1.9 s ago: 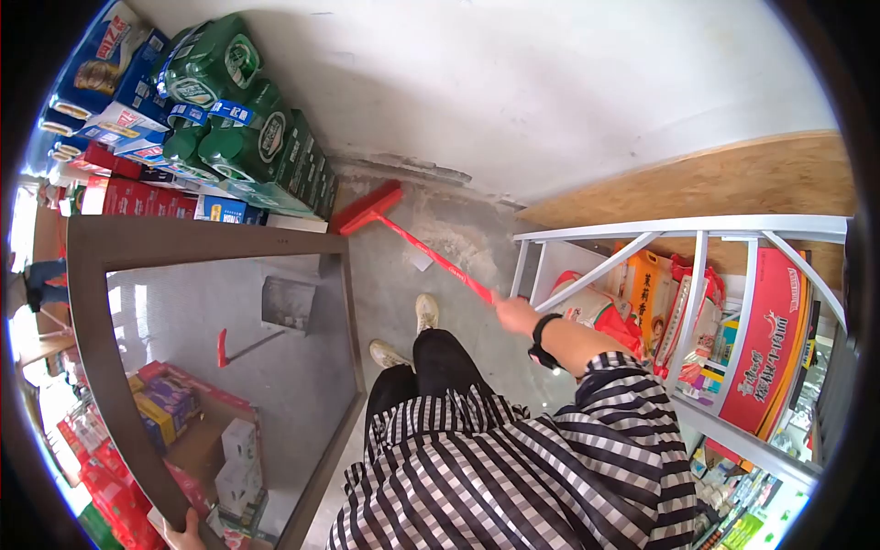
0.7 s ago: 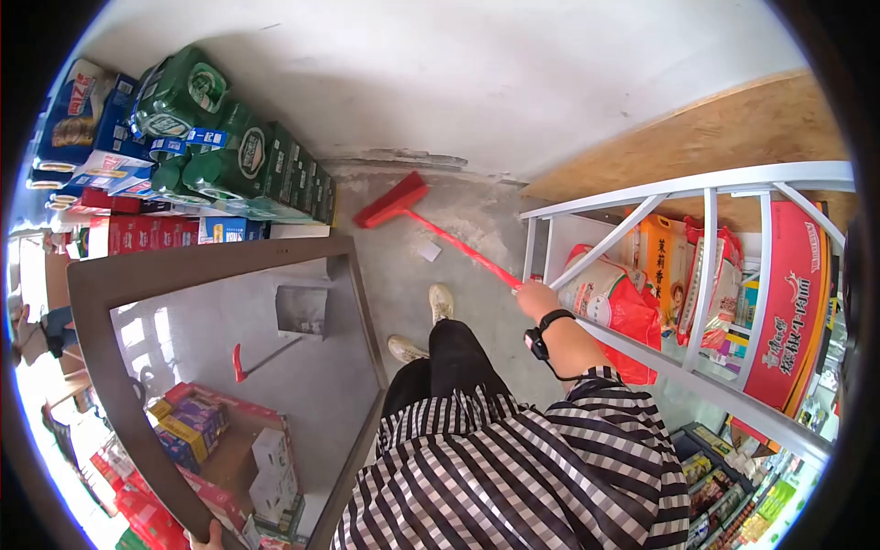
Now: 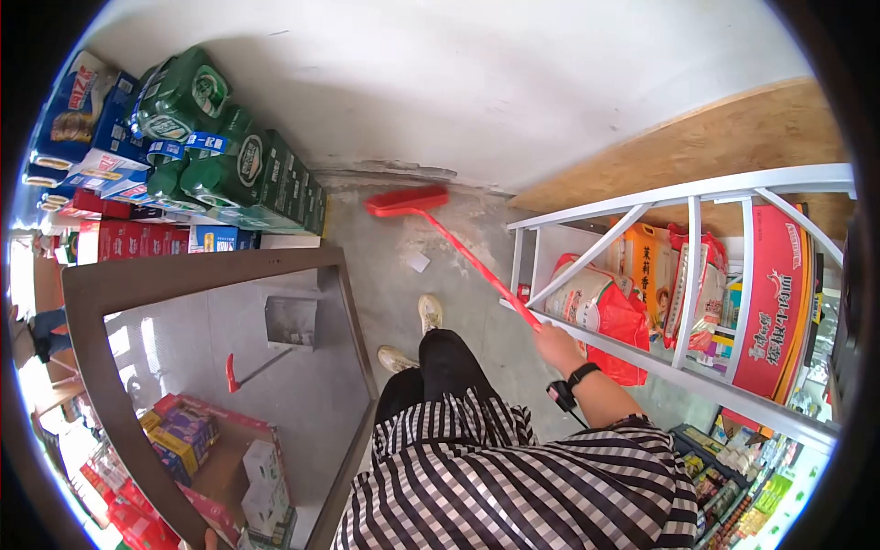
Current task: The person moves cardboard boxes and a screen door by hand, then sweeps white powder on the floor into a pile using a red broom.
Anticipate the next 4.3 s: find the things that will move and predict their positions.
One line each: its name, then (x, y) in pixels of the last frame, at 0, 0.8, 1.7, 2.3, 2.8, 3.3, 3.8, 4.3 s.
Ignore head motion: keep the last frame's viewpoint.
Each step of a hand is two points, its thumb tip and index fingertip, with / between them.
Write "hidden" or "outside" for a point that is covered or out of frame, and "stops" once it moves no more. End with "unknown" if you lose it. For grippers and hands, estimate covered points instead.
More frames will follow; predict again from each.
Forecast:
red broom: (467, 256) (497, 271) (515, 260) (501, 251) (462, 255) (457, 248) (496, 258) (488, 252)
left hand: (203, 531)/(198, 520) (200, 529)/(200, 520) (207, 531)/(204, 525) (218, 523)/(215, 517) (217, 515)/(214, 510) (221, 516)/(217, 509) (224, 512)/(220, 506) (225, 509)/(221, 503)
right hand: (537, 332)/(542, 334) (548, 340)/(555, 347) (543, 335)/(547, 342) (540, 336)/(543, 339) (518, 332)/(523, 330) (519, 315)/(524, 316) (550, 329)/(558, 335) (539, 318)/(547, 321)

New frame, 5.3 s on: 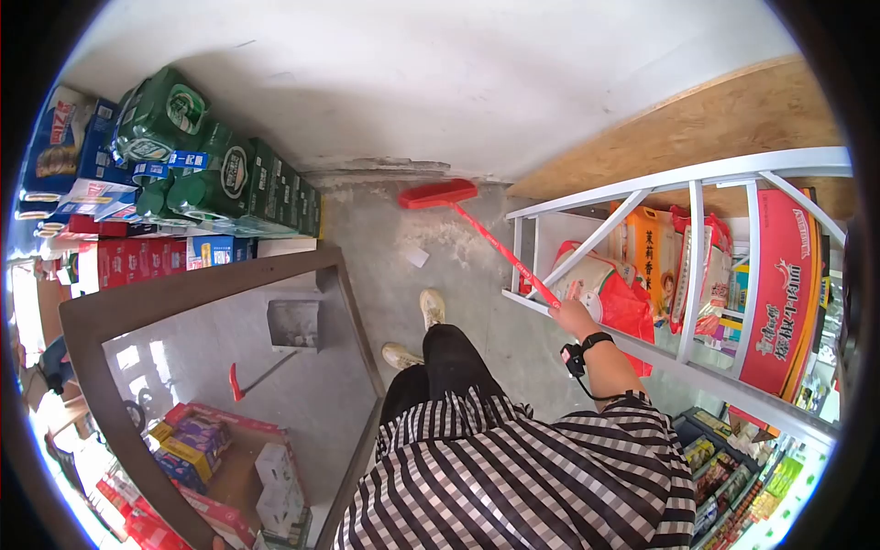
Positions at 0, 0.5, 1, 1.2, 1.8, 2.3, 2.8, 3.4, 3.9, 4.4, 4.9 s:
red broom: (495, 245) (510, 248) (477, 250) (469, 266) (457, 247) (462, 259) (425, 210) (430, 218) (465, 232) (495, 274) (498, 274)
brown-framed screen door: (238, 388) (236, 386) (239, 386) (240, 388) (242, 387) (235, 391) (238, 386) (216, 388) (222, 394) (228, 403) (238, 407)
left hand: (233, 518)/(228, 511) (229, 514)/(224, 507) (232, 513)/(226, 506) (231, 515)/(225, 508) (225, 520)/(219, 512) (218, 533)/(211, 525) (220, 540)/(212, 532) (206, 530)/(197, 524) (218, 541)/(215, 535) outside/(219, 540) outside/(225, 543)
right hand: (551, 313)/(560, 314) (545, 322)/(554, 326) (536, 322)/(541, 321) (541, 335)/(543, 334) (518, 309)/(521, 309) (539, 342)/(547, 333) (487, 218)/(493, 219) (521, 227)/(530, 224) (543, 270)/(551, 272) (572, 342)/(577, 344) (532, 351)/(535, 357)

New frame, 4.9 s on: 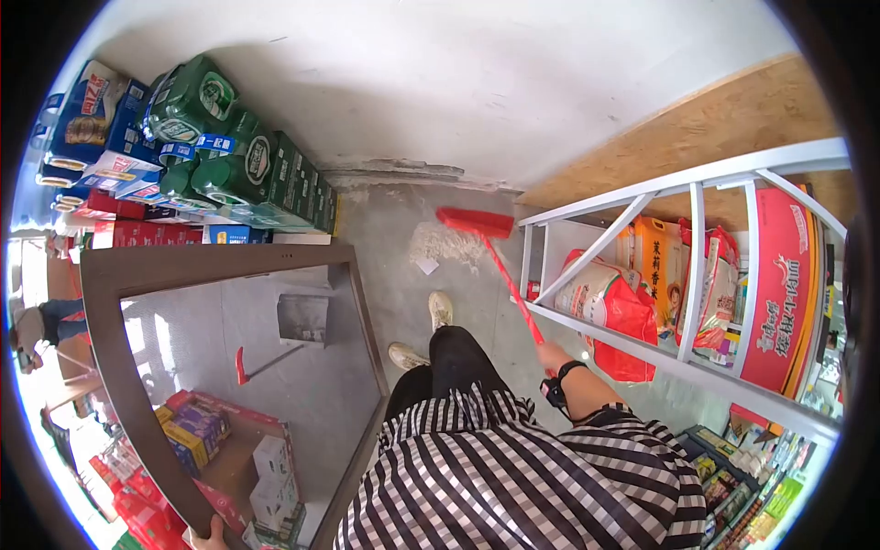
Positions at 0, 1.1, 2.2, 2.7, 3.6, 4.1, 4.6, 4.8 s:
red broom: (506, 275) (508, 280) (442, 242) (448, 237) (458, 228) (435, 230) (474, 229) (452, 227)
brown-framed screen door: (242, 377) (245, 377) (235, 380) (230, 375) (220, 366) stops
right hand: (536, 351)/(539, 358) (544, 347)/(545, 360) (500, 316)/(502, 316) unknown

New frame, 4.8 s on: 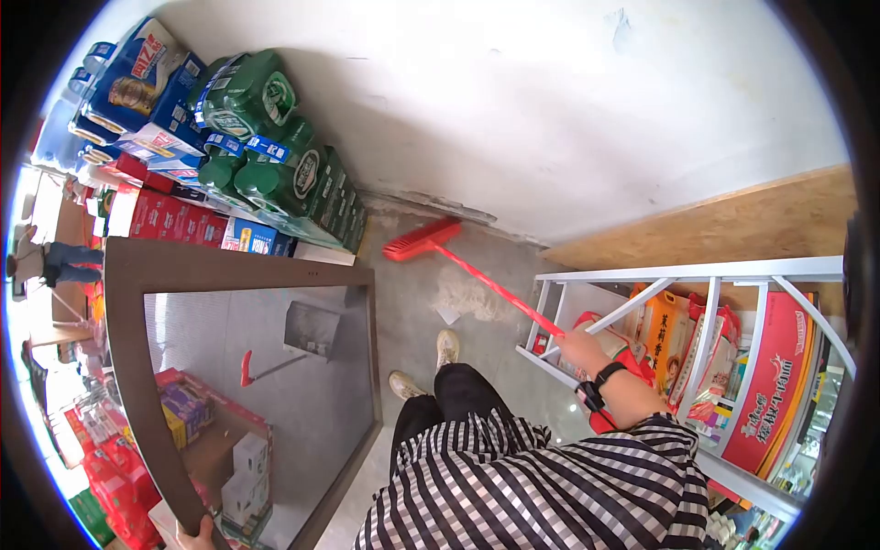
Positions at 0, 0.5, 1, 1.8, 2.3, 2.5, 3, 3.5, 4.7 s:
red broom: (484, 279) (517, 287) (515, 308) (543, 318) (497, 300) (518, 317) (507, 299) (483, 329) (502, 327)
brown-framed screen door: (249, 385) (252, 380) (255, 381) (255, 382) (253, 382) (252, 381) (251, 389) (267, 388) (254, 314)
left hand: (208, 521)/(205, 507) (220, 525)/(218, 514) (226, 532)/(226, 520) (225, 535)/(227, 523) (224, 536)/(225, 524) (222, 536)/(224, 525) (210, 526)/(198, 514) (221, 534)/(208, 515) (167, 454)/(156, 436)
right hand: (561, 342)/(564, 344) (562, 354)/(567, 355) (565, 377)/(570, 385) (569, 394)/(572, 399) (537, 378)/(544, 382) (553, 399)/(559, 403) (540, 380)/(549, 384) (540, 399)/(549, 399) (555, 406)/(558, 405)

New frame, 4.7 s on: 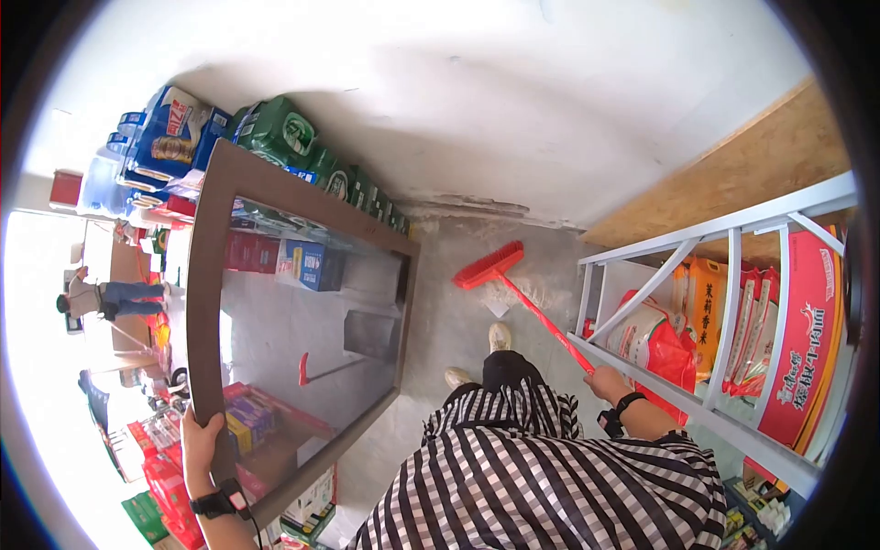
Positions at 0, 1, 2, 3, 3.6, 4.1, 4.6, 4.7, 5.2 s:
red broom: (532, 308) (530, 321) (535, 317) (481, 267) (417, 206) (425, 185) (389, 164) (383, 163) (386, 171)
brown-framed screen door: (305, 316) (297, 311) (299, 305) (295, 285) stops
left hand: (218, 419)/(212, 406) (194, 390)/(177, 371) (193, 371)/(172, 362) (425, 298)/(427, 282) (387, 260)/(394, 207) (423, 225)/(401, 209) (406, 187)/(384, 182) (388, 168)/(370, 168) (354, 186)/(338, 181)
right hand: (590, 382)/(594, 381) (584, 403)/(596, 406) (586, 396)/(599, 396) (526, 351)/(532, 356) (416, 220)/(422, 212) (422, 215)/(425, 217) (383, 190)/(386, 193) (380, 187)/(382, 190) (391, 199)/(391, 202)

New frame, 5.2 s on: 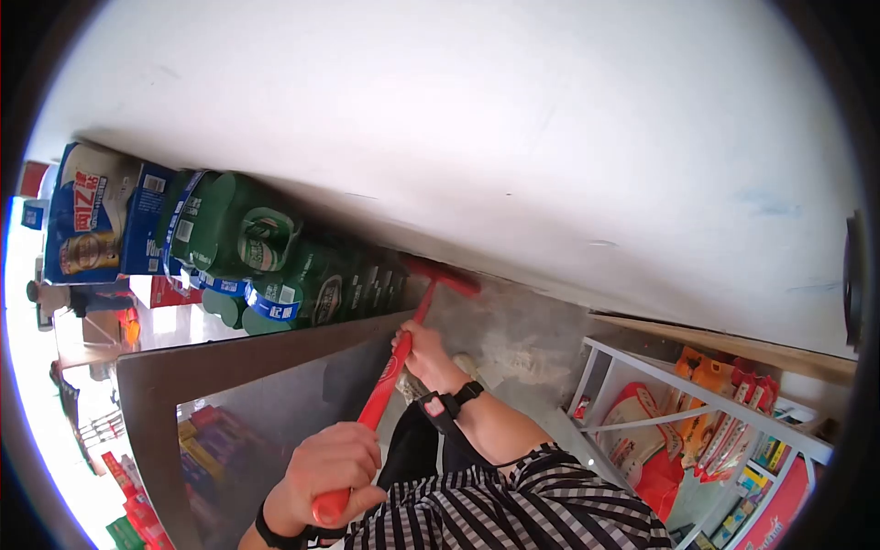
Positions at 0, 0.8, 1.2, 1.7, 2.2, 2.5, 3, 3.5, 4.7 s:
red broom: (410, 333) (448, 357) (439, 352) (525, 440) (556, 391) (540, 400) (523, 388) (550, 399) (506, 362)
left hand: (389, 487)/(362, 483) (415, 509)/(399, 504) (406, 486)/(394, 484) outside (509, 479)/(511, 477) (460, 515)/(466, 512) (450, 492)/(457, 489) (463, 485)/(472, 477) (393, 410)/(402, 412)
right hand: (402, 322)/(403, 326) (448, 346)/(448, 352) (433, 341)/(435, 345) (509, 412)/(505, 414) (528, 369)/(528, 372) (503, 384)/(502, 388) (490, 377)/(491, 380) (523, 388)/(521, 390) (479, 363)/(479, 366)

